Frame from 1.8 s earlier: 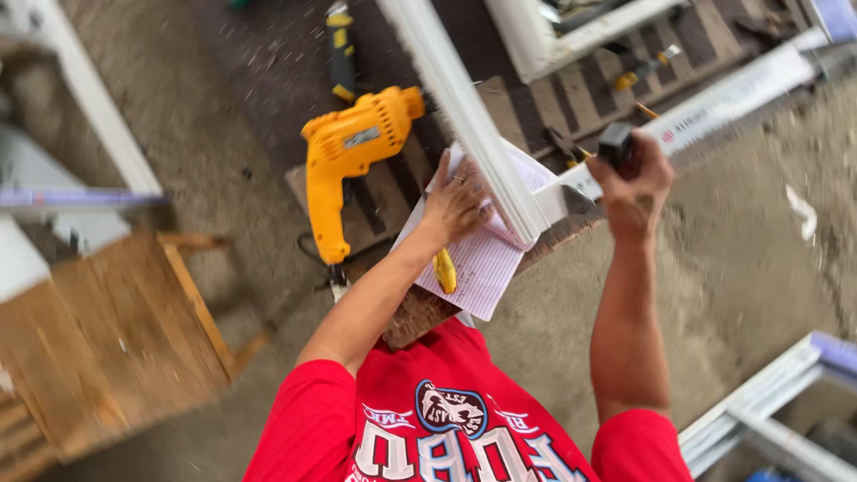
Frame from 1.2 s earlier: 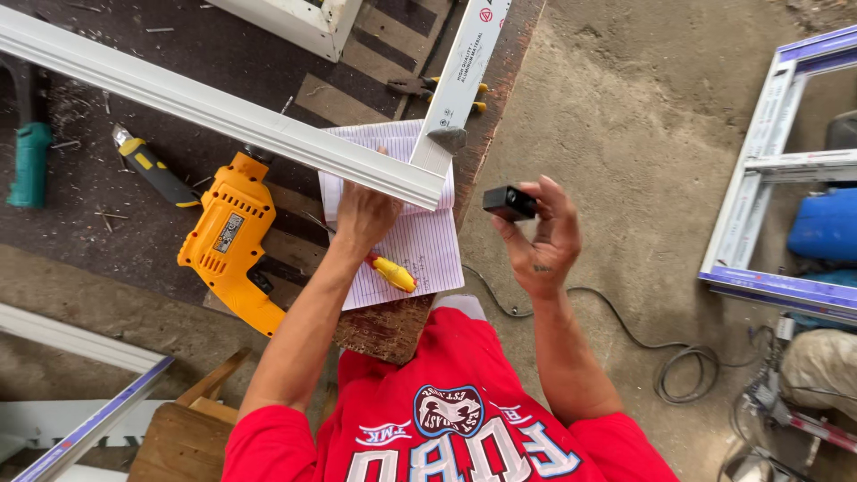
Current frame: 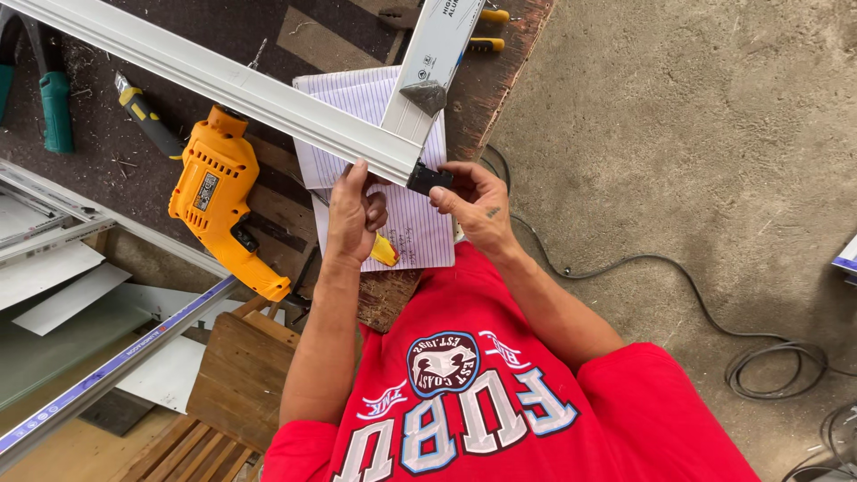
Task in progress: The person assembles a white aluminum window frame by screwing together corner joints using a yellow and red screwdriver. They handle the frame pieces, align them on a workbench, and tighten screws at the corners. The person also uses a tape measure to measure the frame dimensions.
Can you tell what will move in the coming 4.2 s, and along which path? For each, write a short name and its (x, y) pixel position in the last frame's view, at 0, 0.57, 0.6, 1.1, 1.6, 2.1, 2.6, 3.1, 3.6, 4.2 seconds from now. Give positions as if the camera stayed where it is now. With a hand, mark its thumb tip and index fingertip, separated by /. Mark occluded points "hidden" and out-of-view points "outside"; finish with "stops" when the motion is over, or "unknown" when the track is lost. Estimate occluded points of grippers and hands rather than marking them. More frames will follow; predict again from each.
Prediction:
yellow and red screwdriver: (380, 246) (380, 246) (380, 246) (380, 246) (380, 246) (380, 246) (380, 246) (380, 246) (380, 246) (346, 225)
black plastic corner insert: (428, 179) (420, 176) (420, 176) (419, 173) (414, 171) (414, 167) (410, 167) (410, 167) (410, 167) hidden
small metal screw: hidden hidden hidden hidden hidden hidden (383, 244) (435, 244) (485, 244) (461, 213)
left hand: (356, 163)/(375, 166) (371, 157)/(388, 165) (372, 156)/(389, 165) (379, 154)/(395, 163) (364, 172)/(381, 169) (367, 228)/(357, 207) (386, 249)/(380, 237) (374, 264)/(371, 262) (341, 262)/(321, 215) (376, 232)/(342, 206)
right hand: (435, 194)/(440, 171) (432, 184)/(439, 162) (432, 182)/(438, 161) (448, 157)/(447, 155) (437, 158)/(437, 155) (436, 157)/(435, 156) (395, 260)/(393, 246) (382, 260)/(385, 249) (496, 243)/(491, 239) (465, 213)/(467, 201)

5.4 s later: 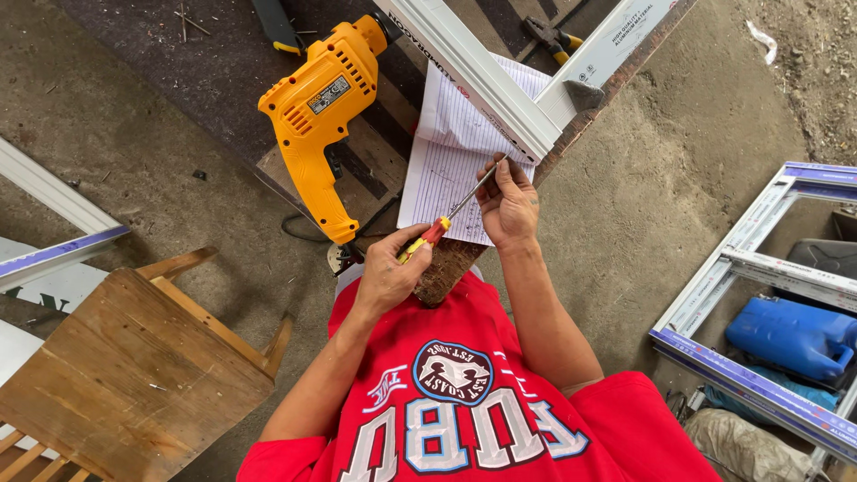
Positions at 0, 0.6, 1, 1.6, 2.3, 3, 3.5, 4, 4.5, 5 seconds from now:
yellow and red screwdriver: (437, 230) (447, 220) (452, 216) (457, 213) (454, 209) (439, 213) (449, 207) (456, 207) (450, 205) (444, 208)
left hand: (427, 247)/(428, 227) (440, 237)/(442, 216) (443, 235)/(445, 215) (449, 232)/(451, 213) (432, 228)/(436, 212) (400, 227)/(408, 215) (424, 223)/(428, 206) (413, 213)/(414, 195) (428, 220)/(420, 208) (414, 220)/(416, 212)
right hand: (503, 164)/(499, 159) (506, 162)/(500, 159) (558, 160)/(548, 156) (558, 117)/(548, 109) (551, 131)/(537, 81) (518, 135)/(525, 94) (525, 133)/(532, 96) (528, 133)/(535, 93) (527, 135)/(532, 96) (518, 136)/(520, 100)

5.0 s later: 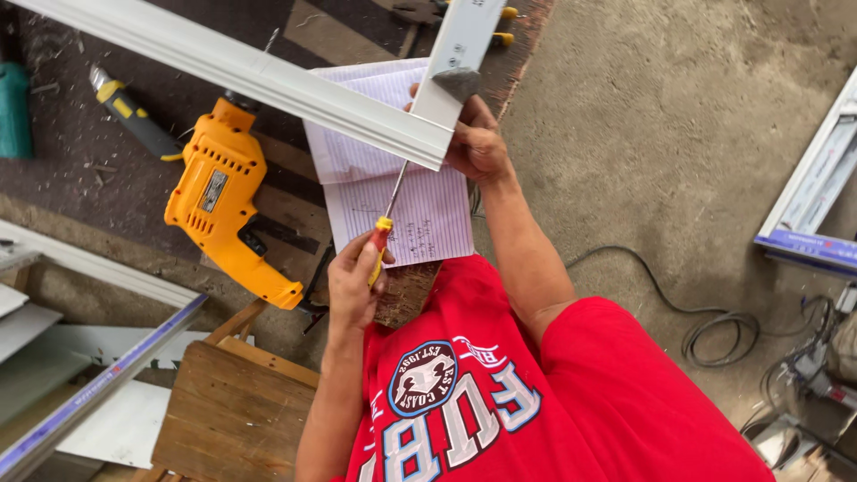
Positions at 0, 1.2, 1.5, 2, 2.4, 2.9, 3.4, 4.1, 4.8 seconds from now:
yellow and red screwdriver: (380, 234) (373, 238) (382, 230) (381, 231) (375, 248) (355, 291) (341, 290) (364, 266) (392, 237)
left hand: (374, 244)/(379, 232) (358, 247)/(374, 232) (381, 247)/(362, 227) (386, 251)/(365, 230) (378, 263)/(376, 244) (339, 301)/(346, 282) (322, 315)/(327, 290) (350, 281)/(354, 260) (388, 261)/(394, 235)
right hand: (446, 121)/(436, 79) (434, 124)/(420, 83) (441, 117)/(426, 78) (445, 122)/(431, 83) (441, 139)/(426, 102) (423, 170)/(410, 123) (414, 178)/(401, 128) (430, 154)/(415, 114) (443, 129)/(440, 104)

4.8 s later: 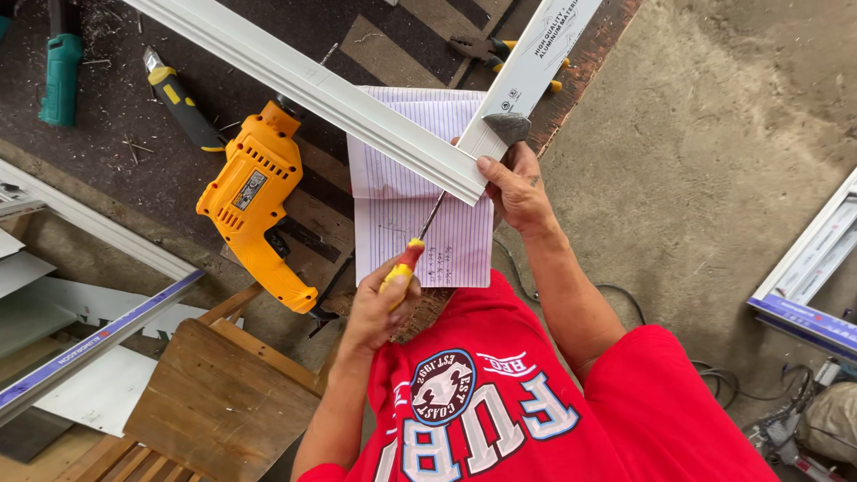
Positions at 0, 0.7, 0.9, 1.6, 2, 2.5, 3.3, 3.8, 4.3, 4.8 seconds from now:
yellow and red screwdriver: (411, 254) (428, 232) (426, 233) (436, 235) (430, 225) (434, 248) (436, 244) (427, 255) (419, 256) (416, 258)
left hand: (404, 278)/(413, 252) (426, 259)/(411, 228) (424, 256)/(420, 226) (427, 248)/(444, 225) (434, 253)/(419, 209) (495, 88)/(479, 39) (513, 138)/(522, 123) (501, 141)/(510, 123) (497, 147)/(506, 126) (493, 150)/(508, 129)
right hand: (481, 160)/(481, 133) (502, 139)/(505, 111) (520, 133)/(504, 113) (512, 135)/(510, 103) (507, 128)/(503, 101) (395, 287)/(438, 269) (412, 257)/(431, 255) (414, 264)/(425, 261) (398, 265)/(422, 272) (392, 269)/(413, 272)

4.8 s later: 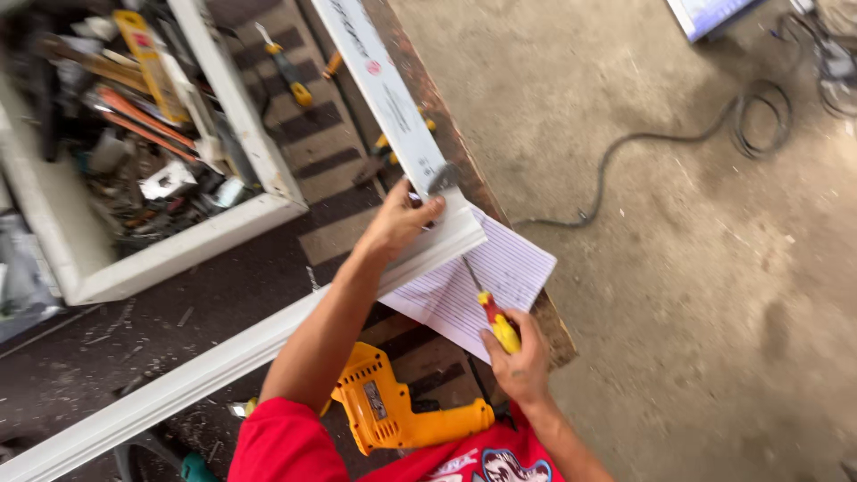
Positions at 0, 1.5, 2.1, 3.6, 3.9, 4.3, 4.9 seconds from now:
right hand: (489, 333)/(500, 317) (495, 322)/(507, 310) (490, 314)/(486, 304) (505, 311)/(499, 300) (503, 316)/(507, 298) (515, 309)/(506, 293) (491, 326)/(496, 312)

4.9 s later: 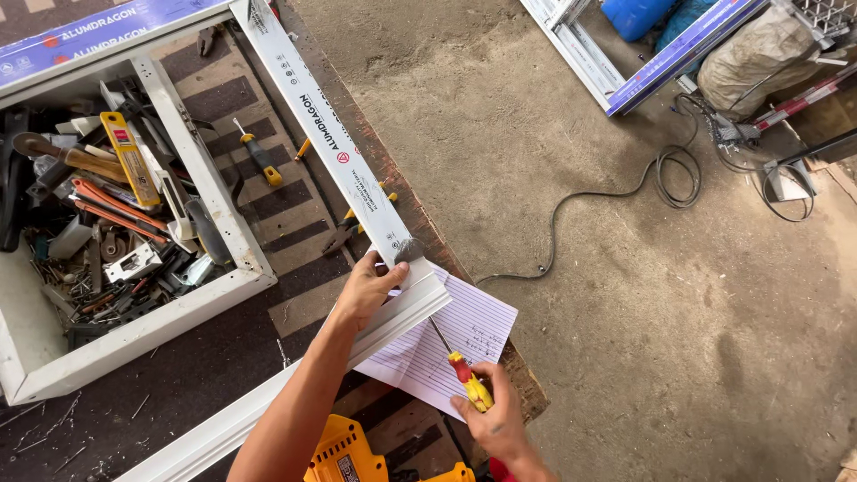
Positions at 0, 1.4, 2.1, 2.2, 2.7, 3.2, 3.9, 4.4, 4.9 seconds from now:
yellow and red screwdriver: (462, 368) (456, 373) (454, 370) (452, 373) (457, 370) (457, 367) (460, 359) (448, 324) (440, 372)
left hand: (407, 265)/(400, 251) (394, 269)/(390, 259) (395, 271)/(389, 260) (396, 270)/(391, 259) (402, 268)/(394, 257) (392, 262)/(388, 258) (406, 254)/(395, 246) (408, 233)/(394, 223) (361, 300)/(321, 292)
right hand: (464, 388)/(468, 372) (461, 381)/(453, 373) (456, 389)/(462, 375) (459, 382)/(456, 376) (461, 378)/(459, 364) (455, 383)/(463, 356) (454, 382)/(468, 347) (457, 336)/(447, 307) (452, 395)/(430, 373)

